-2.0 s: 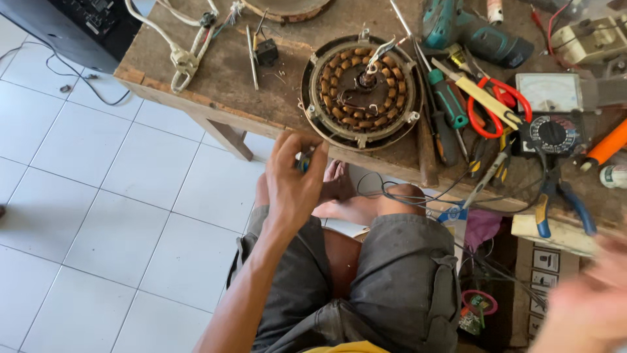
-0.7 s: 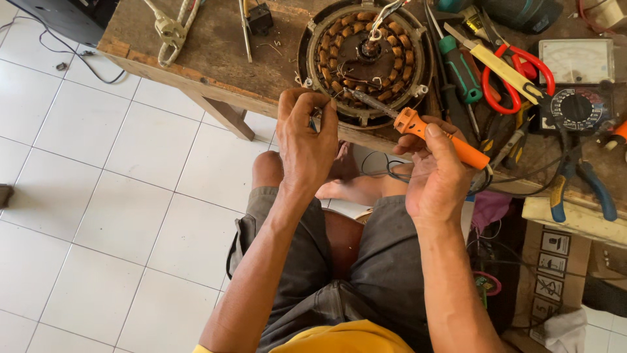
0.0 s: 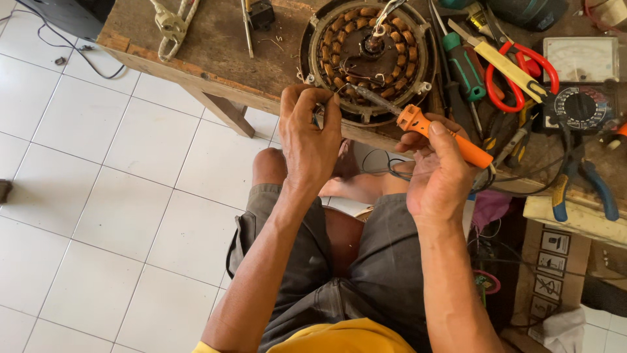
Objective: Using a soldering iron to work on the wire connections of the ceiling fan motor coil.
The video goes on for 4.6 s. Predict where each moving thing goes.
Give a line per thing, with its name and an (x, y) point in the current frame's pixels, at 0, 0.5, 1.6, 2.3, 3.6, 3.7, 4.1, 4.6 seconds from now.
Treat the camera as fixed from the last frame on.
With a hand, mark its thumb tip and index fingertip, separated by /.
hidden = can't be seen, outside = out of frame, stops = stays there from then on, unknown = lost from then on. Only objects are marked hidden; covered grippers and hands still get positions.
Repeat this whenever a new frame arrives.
blue spool of solder wire: (318, 117) (320, 117) (324, 118) (328, 115) (290, 135) stops
left hand: (334, 100)/(331, 102) (335, 101)/(332, 104) (338, 103)/(335, 105) (340, 100)/(338, 101) (302, 117)/(301, 118) (304, 117)/(303, 118) stops

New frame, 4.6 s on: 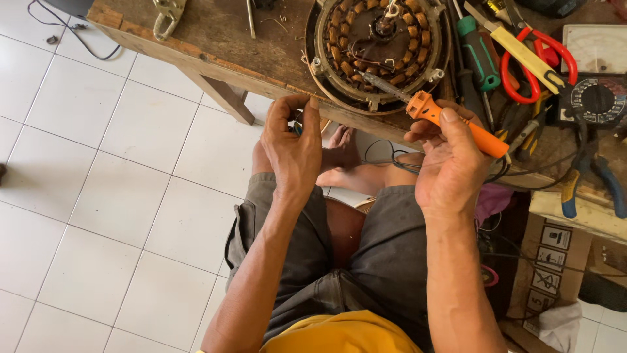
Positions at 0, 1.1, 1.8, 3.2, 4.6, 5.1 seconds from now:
orange soldering iron with metal tip: (438, 114) (441, 113) (438, 114) (439, 114) (455, 116) (460, 117)
blue spool of solder wire: (296, 125) (298, 126) (299, 127) (300, 127) (342, 88) (332, 95)
left hand: (313, 107)/(310, 105) (315, 108)/(314, 108) (315, 109)/(312, 109) (314, 111)/(313, 116) (356, 88)/(346, 76) (364, 67)/(355, 72)
right hand: (446, 120)/(442, 111) (452, 119)/(447, 109) (447, 119)/(444, 108) (446, 122)/(443, 114) (466, 125)/(464, 118) (473, 128)/(469, 123)

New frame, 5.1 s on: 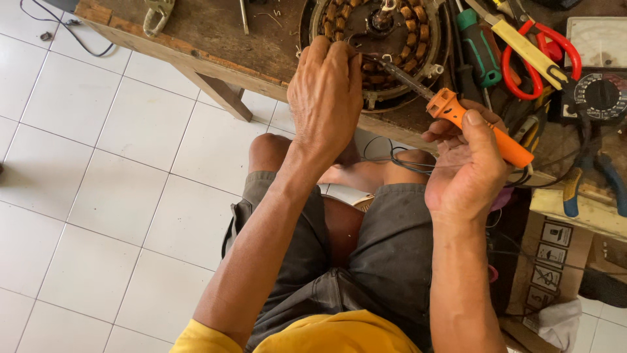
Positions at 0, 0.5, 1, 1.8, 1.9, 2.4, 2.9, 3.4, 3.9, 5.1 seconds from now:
orange soldering iron with metal tip: (458, 113) (450, 112) (436, 112) (435, 112) (435, 112) (435, 111) (436, 111) (434, 110) (439, 112) (432, 111)
blue spool of solder wire: (326, 91) (314, 98) hidden hidden hidden hidden hidden hidden hidden hidden
left hand: (359, 60)/(350, 66) (327, 82)/(323, 88) (341, 79)/(337, 79) (343, 77)/(338, 77) (343, 76)/(338, 77) (343, 75)/(337, 77) (330, 88)/(323, 88) stops
right hand: (472, 124)/(468, 118) (461, 124)/(458, 111) (444, 119)/(441, 108) (445, 120)/(444, 108) (445, 119)/(443, 110) (444, 119)/(442, 109) (445, 118)/(442, 109) (444, 117)/(441, 108) (447, 121)/(447, 110) (436, 122)/(440, 108)

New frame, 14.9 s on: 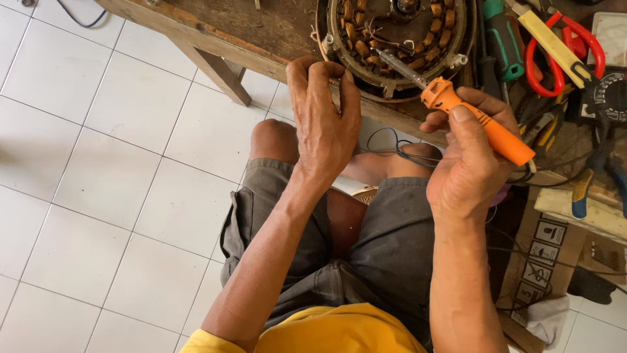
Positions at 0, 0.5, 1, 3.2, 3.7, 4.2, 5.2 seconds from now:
orange soldering iron with metal tip: (456, 107) (467, 105) (529, 121) outside stops
blue spool of solder wire: hidden hidden (270, 60) (293, 8) stops
left hand: (347, 81)/(341, 78) (347, 81)/(342, 78) (280, 41)/(274, 43) unknown
right hand: (459, 117)/(463, 104) (474, 119)/(480, 101) (538, 139)/(546, 120) (520, 233)/(518, 223) (374, 233)/(393, 184) (339, 193)/(345, 178) (372, 189)/(382, 161)

